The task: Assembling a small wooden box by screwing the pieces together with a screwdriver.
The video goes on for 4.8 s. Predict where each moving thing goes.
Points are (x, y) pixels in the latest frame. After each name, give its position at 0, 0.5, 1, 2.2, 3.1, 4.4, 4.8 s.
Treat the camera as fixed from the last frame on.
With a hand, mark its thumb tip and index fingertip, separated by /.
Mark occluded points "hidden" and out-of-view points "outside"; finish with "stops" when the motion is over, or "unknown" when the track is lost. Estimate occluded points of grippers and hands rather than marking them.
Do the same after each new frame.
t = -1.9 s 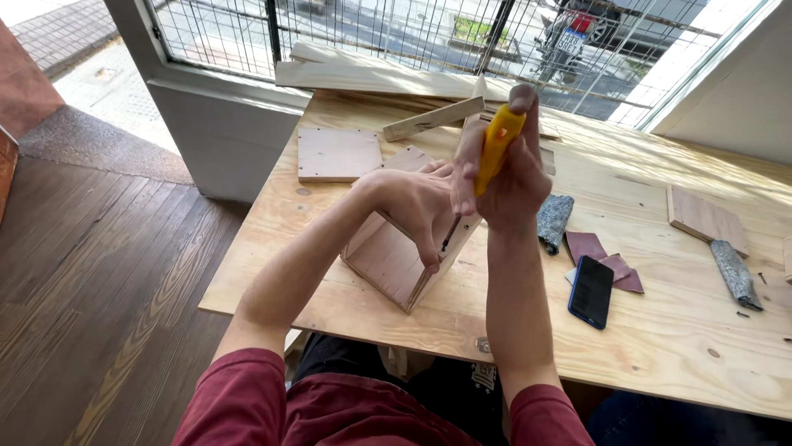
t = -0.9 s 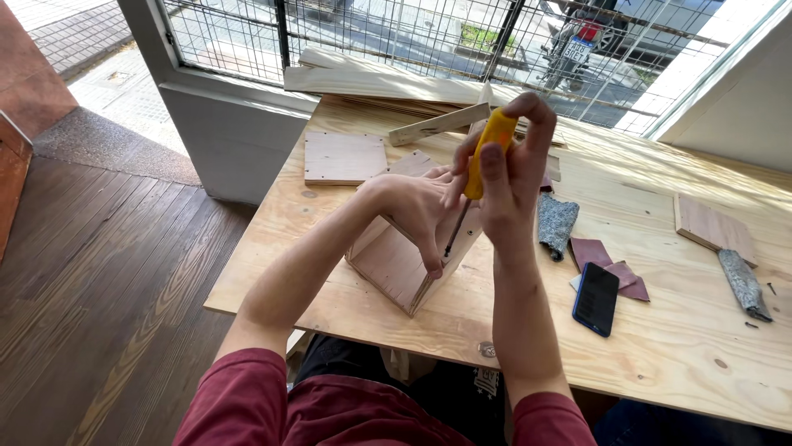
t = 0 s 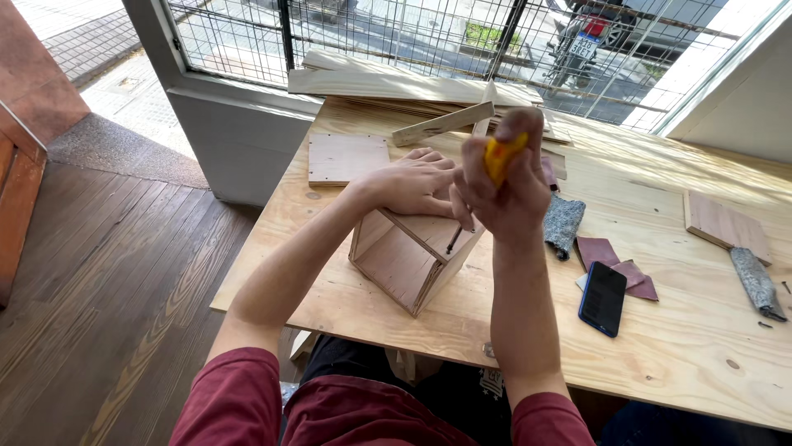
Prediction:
yellow-handled screwdriver: (490, 177) (492, 172) (497, 175) (483, 172) (473, 173) (485, 173) (481, 176)
right hand: (535, 147)/(501, 132) (528, 141)/(521, 119) (545, 143)/(522, 155) (495, 119)/(489, 114) (504, 146)/(473, 139) (509, 110)/(486, 103) (510, 124)/(492, 124)

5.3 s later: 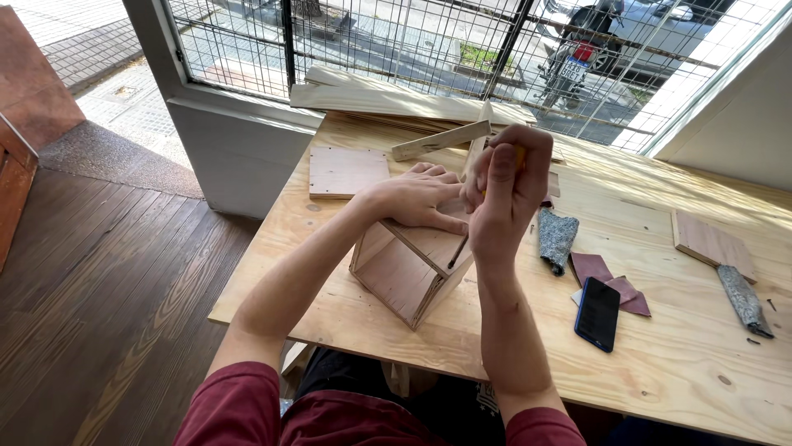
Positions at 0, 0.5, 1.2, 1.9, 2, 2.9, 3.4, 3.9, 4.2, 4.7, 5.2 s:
yellow-handled screwdriver: (489, 193) (488, 192) (484, 188) (492, 184) (476, 182) (503, 188) (495, 186) (498, 191) (478, 190) stops
right hand: (510, 156)/(492, 153) (524, 150)/(511, 159) (505, 148)/(493, 147) (540, 153)/(519, 163) (511, 150)/(504, 154) (554, 170)/(535, 187) (543, 144)/(526, 161) (533, 176)/(523, 188) (493, 145)/(481, 142) (518, 140)/(498, 143) (507, 140)/(489, 139)

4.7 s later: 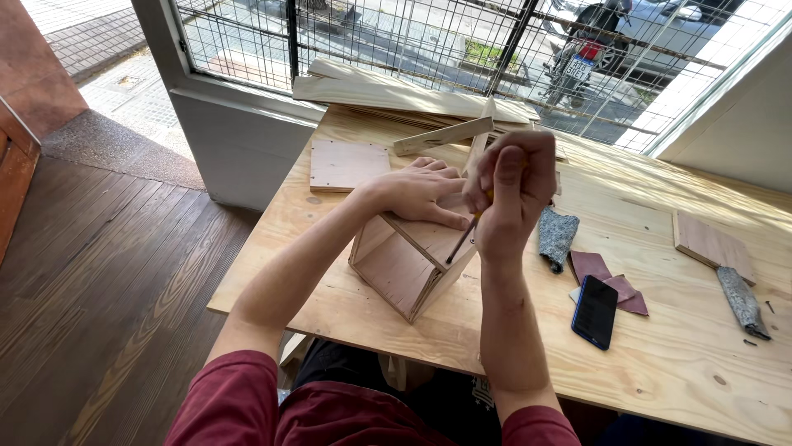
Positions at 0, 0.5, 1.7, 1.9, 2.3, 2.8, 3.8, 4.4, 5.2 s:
yellow-handled screwdriver: (489, 195) (486, 193) (490, 181) (497, 190) (483, 189) (490, 184) (512, 148) (492, 156) (549, 176)
small wooden box: (412, 249) (412, 250) (414, 248) (414, 249) (413, 251) (414, 250) (424, 236) (446, 226) (433, 234)
left hand: (463, 227)/(463, 199) (462, 226)/(451, 202) (464, 226)/(460, 200) (463, 226)/(457, 200) (459, 226)/(451, 203) (462, 224)/(459, 196) (484, 281)/(459, 224) (411, 214)/(457, 211) (476, 203)/(461, 172)
right hand: (525, 142)/(505, 145) (514, 142)/(497, 140) (514, 144)/(508, 144) (515, 144)/(510, 142) (503, 162)/(492, 154) (508, 155)/(503, 144) (503, 142)/(505, 124) (473, 165)/(479, 151) (611, 134)/(585, 121)

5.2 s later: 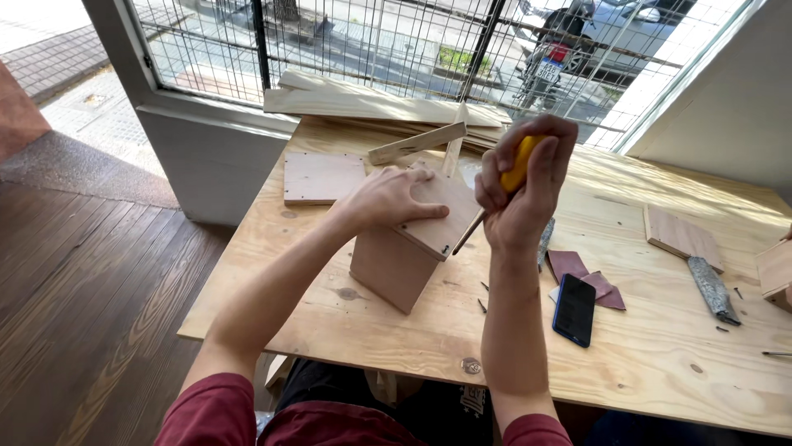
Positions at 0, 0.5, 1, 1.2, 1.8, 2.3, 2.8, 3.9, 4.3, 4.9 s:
yellow-handled screwdriver: (509, 181) (501, 191) (501, 187) (501, 181) (478, 198) (495, 200) (487, 195) stops
right hand: (563, 137)/(539, 126) (546, 146)/(519, 135) (554, 147)/(527, 132) (555, 139)/(524, 128) (516, 160)/(501, 128) (516, 176)/(530, 146) (516, 173)/(528, 145) (507, 169)/(519, 141) (508, 163)/(515, 132) (505, 172)/(516, 136)

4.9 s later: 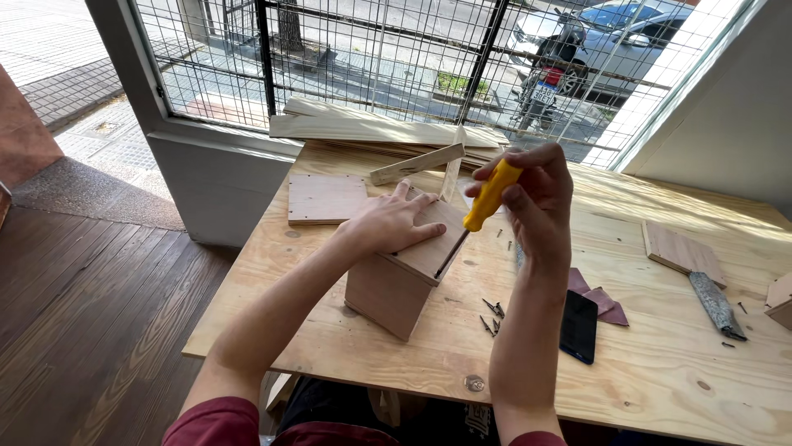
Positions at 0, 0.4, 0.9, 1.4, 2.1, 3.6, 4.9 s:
yellow-handled screwdriver: (484, 207) (482, 208) (476, 207) (468, 208) (471, 205) (464, 211) (504, 186)
small wooden box: (401, 266) (401, 267) (401, 267) (401, 266) (401, 266) (400, 267) (412, 283)
left hand: (442, 224)/(431, 203) (441, 224)/(430, 202) (441, 224)/(430, 202) (441, 225)/(431, 202) (442, 225)/(431, 202) (442, 226)/(432, 204) (418, 325)/(455, 261)
right hand: (502, 189)/(512, 156) (494, 191)/(511, 158) (491, 197)/(508, 159) (480, 201)/(507, 156) (491, 196)/(506, 149) (478, 206)/(503, 159) (482, 192)/(482, 169)

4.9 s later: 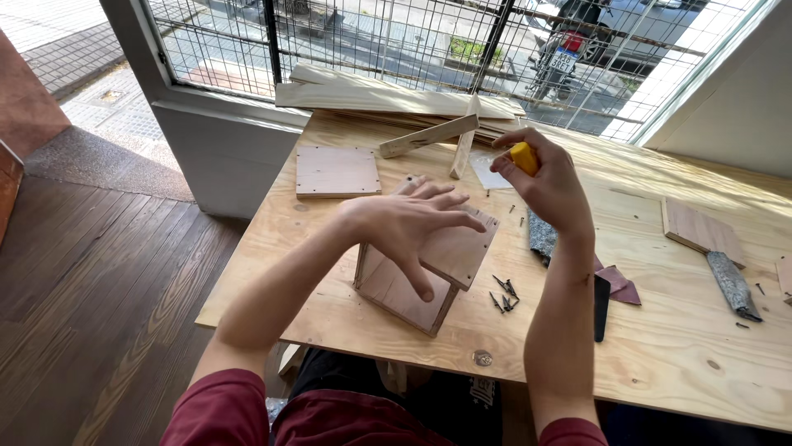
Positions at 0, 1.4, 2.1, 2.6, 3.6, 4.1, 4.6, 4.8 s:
yellow-handled screwdriver: (522, 159) (464, 296) stops
small wooden box: (421, 258) (403, 244) stops
small dark screw: hidden (495, 297) (464, 221) (463, 223) (465, 224) (466, 215) stops
left hand: (426, 300)/(465, 237) (435, 279)/(458, 218) stops
right hand: (497, 165)/(498, 140) (504, 300)/(504, 301) (473, 223)/(473, 219) (474, 225)/(474, 226) (477, 226)/(481, 224) (471, 226)/(475, 226) (470, 226)/(473, 227) (462, 218)/(484, 226)

